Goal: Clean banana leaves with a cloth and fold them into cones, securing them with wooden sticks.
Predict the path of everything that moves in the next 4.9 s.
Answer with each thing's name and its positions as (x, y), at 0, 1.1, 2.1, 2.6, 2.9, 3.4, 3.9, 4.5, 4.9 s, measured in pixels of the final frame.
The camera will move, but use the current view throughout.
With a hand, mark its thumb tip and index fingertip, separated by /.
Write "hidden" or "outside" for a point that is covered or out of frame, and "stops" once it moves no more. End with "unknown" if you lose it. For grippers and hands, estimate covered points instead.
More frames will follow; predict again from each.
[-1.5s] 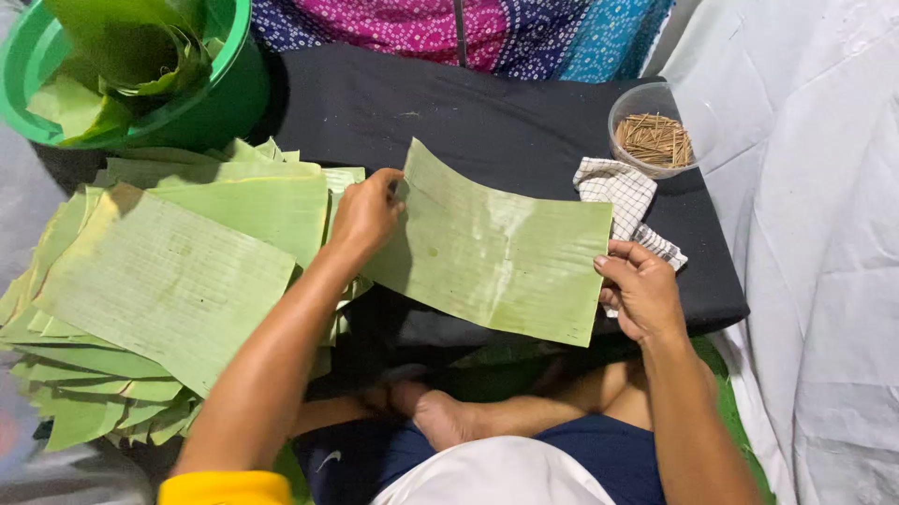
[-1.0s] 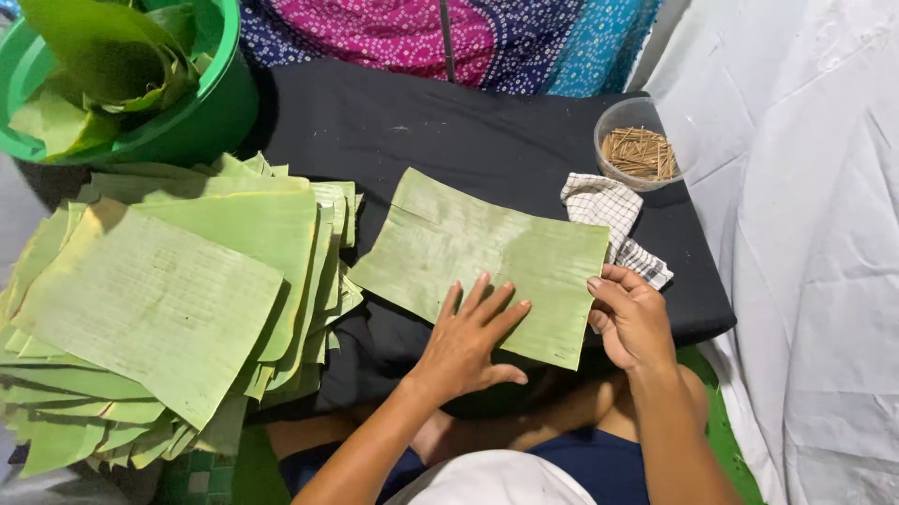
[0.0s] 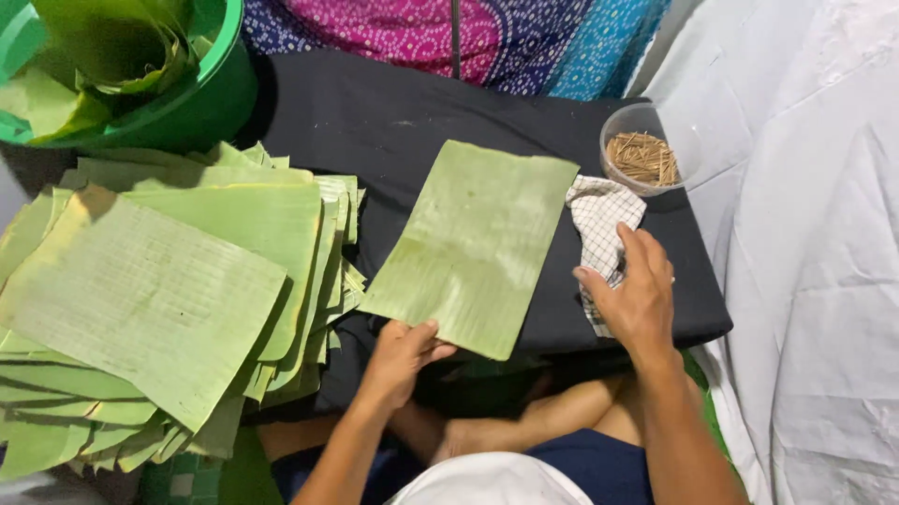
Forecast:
banana leaf sheet: (473, 247) (532, 260) (524, 264) (526, 266) (523, 263) (524, 265) (507, 264) (525, 265) (507, 264)
white checkered cloth: (604, 238) (479, 256) (488, 231) (476, 256) (506, 234) (498, 260) (606, 246) (493, 228) (630, 245)
left hand: (431, 321)/(445, 318) (415, 263)/(428, 252) (411, 269)/(423, 255) (412, 268)/(424, 255) (410, 268)/(420, 255) stops
right hand: (587, 266)/(620, 230) (459, 277)/(465, 237) (469, 235)/(471, 207) (455, 262)/(457, 235) (482, 238)/(485, 207) (468, 272)/(471, 240) (570, 256)/(578, 224) (466, 240)/(465, 207) (618, 250)/(613, 225)

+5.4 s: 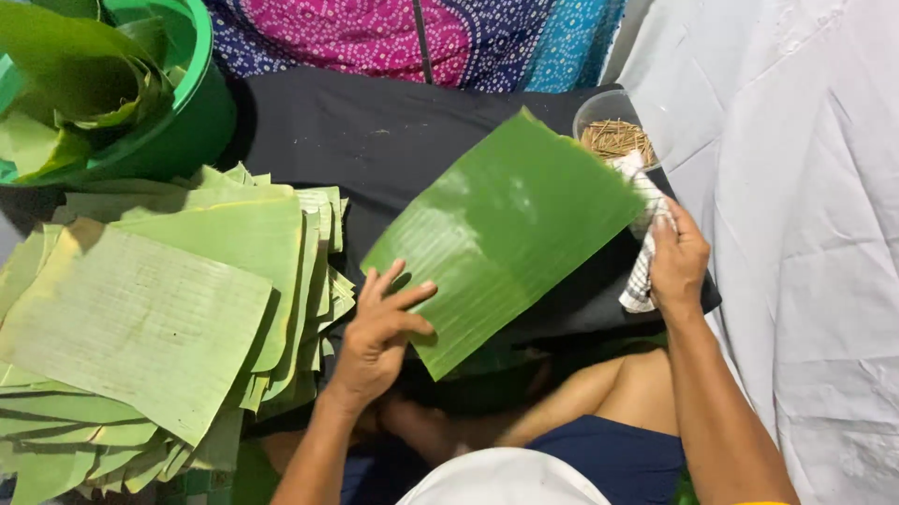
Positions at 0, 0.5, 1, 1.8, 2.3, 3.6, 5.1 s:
banana leaf sheet: (503, 236) (486, 246) (491, 236) (488, 253) (493, 244) (502, 254) (484, 260)
white checkered cloth: (648, 231) (545, 239) (469, 263) (527, 185) (604, 231) (647, 246) (647, 246)
left hand: (394, 334)/(424, 323) (384, 305)/(362, 283) (414, 311)/(384, 277) (422, 313)/(408, 285) (421, 312)/(405, 282) (413, 327)/(428, 329) (496, 277)/(484, 245)
right hand: (659, 219)/(657, 200) (563, 235)/(568, 210) (461, 274)/(458, 237) (505, 194)/(515, 161) (603, 251)/(603, 224) (609, 224)/(595, 212) (560, 237)/(549, 203)

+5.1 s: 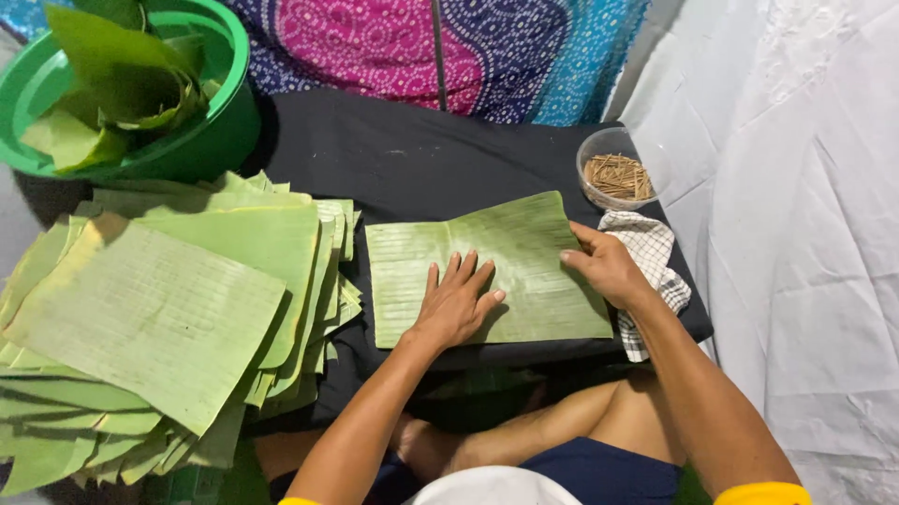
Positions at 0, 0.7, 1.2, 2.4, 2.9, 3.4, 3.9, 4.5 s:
banana leaf sheet: (487, 276) (481, 283) (485, 286) (487, 218) (515, 236) (494, 273) (487, 215) (510, 200)
left hand: (498, 293)/(488, 262) (461, 245)/(483, 209) (456, 249)/(471, 233) (468, 229)/(463, 216) (488, 269)/(483, 221) (487, 271)/(518, 277) (498, 262)/(463, 223) (493, 292)/(491, 254)
right hand: (562, 257)/(552, 225) (557, 295)/(529, 275) (581, 300)/(554, 264) (562, 289)/(548, 255) (549, 244)/(554, 234) (549, 235)/(546, 231) (521, 252)/(529, 221) (510, 279)/(516, 234)

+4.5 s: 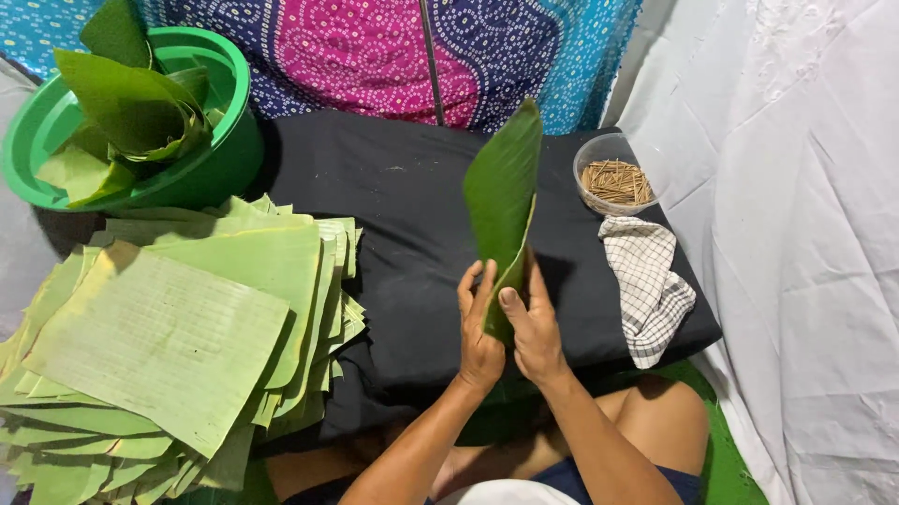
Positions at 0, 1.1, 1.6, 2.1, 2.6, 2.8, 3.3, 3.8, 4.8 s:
banana leaf sheet: (504, 210) (477, 275) (480, 286) (480, 287) (478, 287) (478, 287) (470, 293) stops
left hand: (492, 302)/(489, 265) (464, 264)/(461, 251) (472, 274)/(467, 267) (460, 305)/(457, 264) (463, 303)/(460, 277) (467, 303)/(468, 274) (466, 303)/(470, 287) (469, 298)/(471, 277) (464, 302)/(467, 283)
right hand: (506, 289)/(513, 243) (526, 322)/(500, 269) (511, 301)/(493, 256) (515, 305)/(496, 261) (513, 305)/(494, 263) (506, 302)/(487, 260) (498, 310)/(478, 267) (502, 299)/(480, 265) (500, 305)/(472, 269)

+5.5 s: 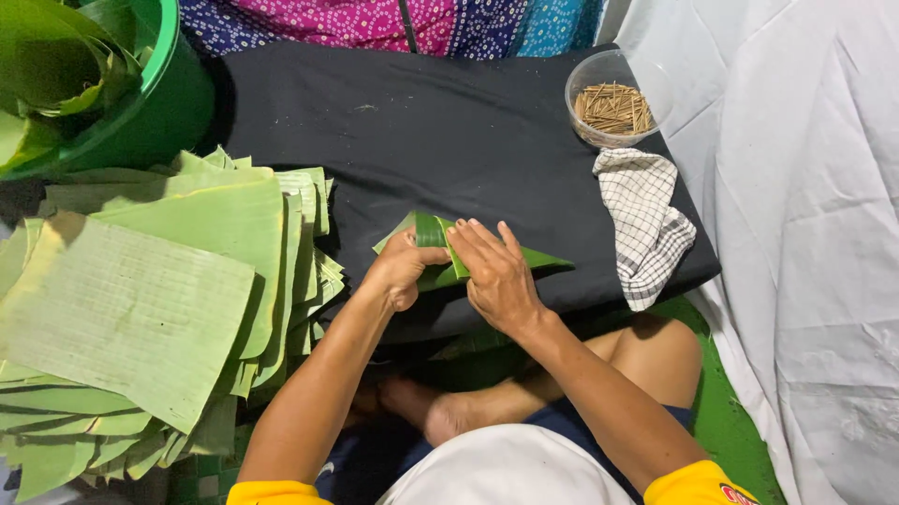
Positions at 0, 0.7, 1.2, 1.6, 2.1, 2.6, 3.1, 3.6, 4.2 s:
banana leaf sheet: (457, 252) (453, 250) (454, 249) (454, 247) (453, 246) (453, 248) (452, 241) (457, 235) (461, 210)
left hand: (448, 254)/(451, 234) (454, 250)/(457, 239) (450, 242)/(451, 231) (448, 267)/(453, 238) (454, 259)/(455, 236) (450, 253)/(452, 235) (444, 240)/(450, 230) (453, 228)/(458, 222) (458, 208)/(457, 198)
right hand: (479, 267)/(453, 230) (476, 261)/(453, 227) (481, 263)/(461, 234) (483, 271)/(460, 235) (488, 268)/(463, 237) (475, 263)/(454, 235) (471, 255)/(453, 227) (477, 252)/(457, 225) (472, 248)/(468, 218)

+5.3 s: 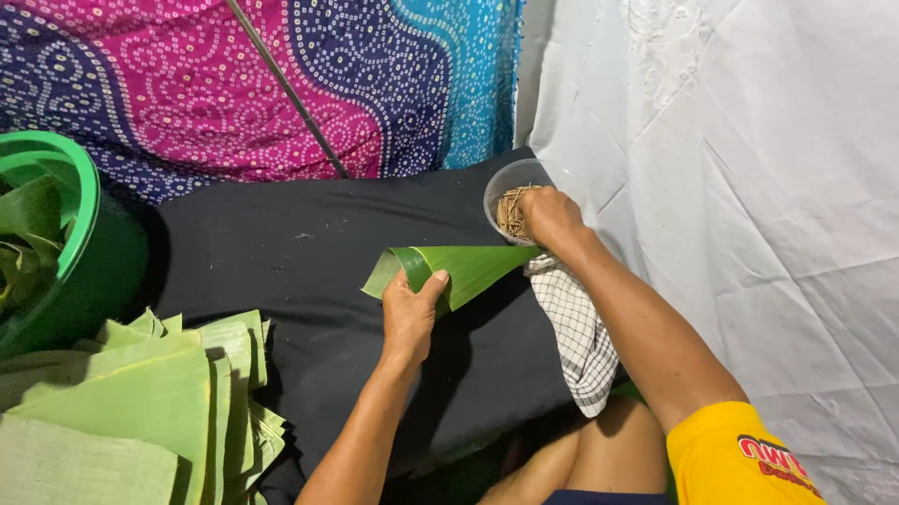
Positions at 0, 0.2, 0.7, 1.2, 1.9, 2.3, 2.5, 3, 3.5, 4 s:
banana leaf sheet: (449, 272) (453, 272) (447, 272) (430, 285) (385, 345) (375, 352) (373, 351) (381, 353) (391, 349) (398, 349)
small wooden stick: hidden hidden hidden (456, 307) (402, 370) (392, 382) (397, 379) (403, 377) (403, 377) (415, 373)
left hand: (443, 273)/(442, 262) (445, 272)/(444, 262) (447, 271)/(445, 261) (427, 290)/(429, 279) (387, 368)/(379, 349) (379, 376)/(371, 357) (380, 375)/(373, 356) (390, 377)/(382, 360) (373, 361)/(374, 347) (384, 365)/(384, 351)
right hand: (534, 217)/(528, 212) (533, 215)/(526, 209) (518, 208)/(519, 200) (466, 318)/(457, 299) (417, 382)/(404, 365) (404, 391)/(399, 376) (409, 389)/(402, 374) (411, 381)/(411, 371) (412, 385)/(409, 370) (423, 379)/(421, 372)

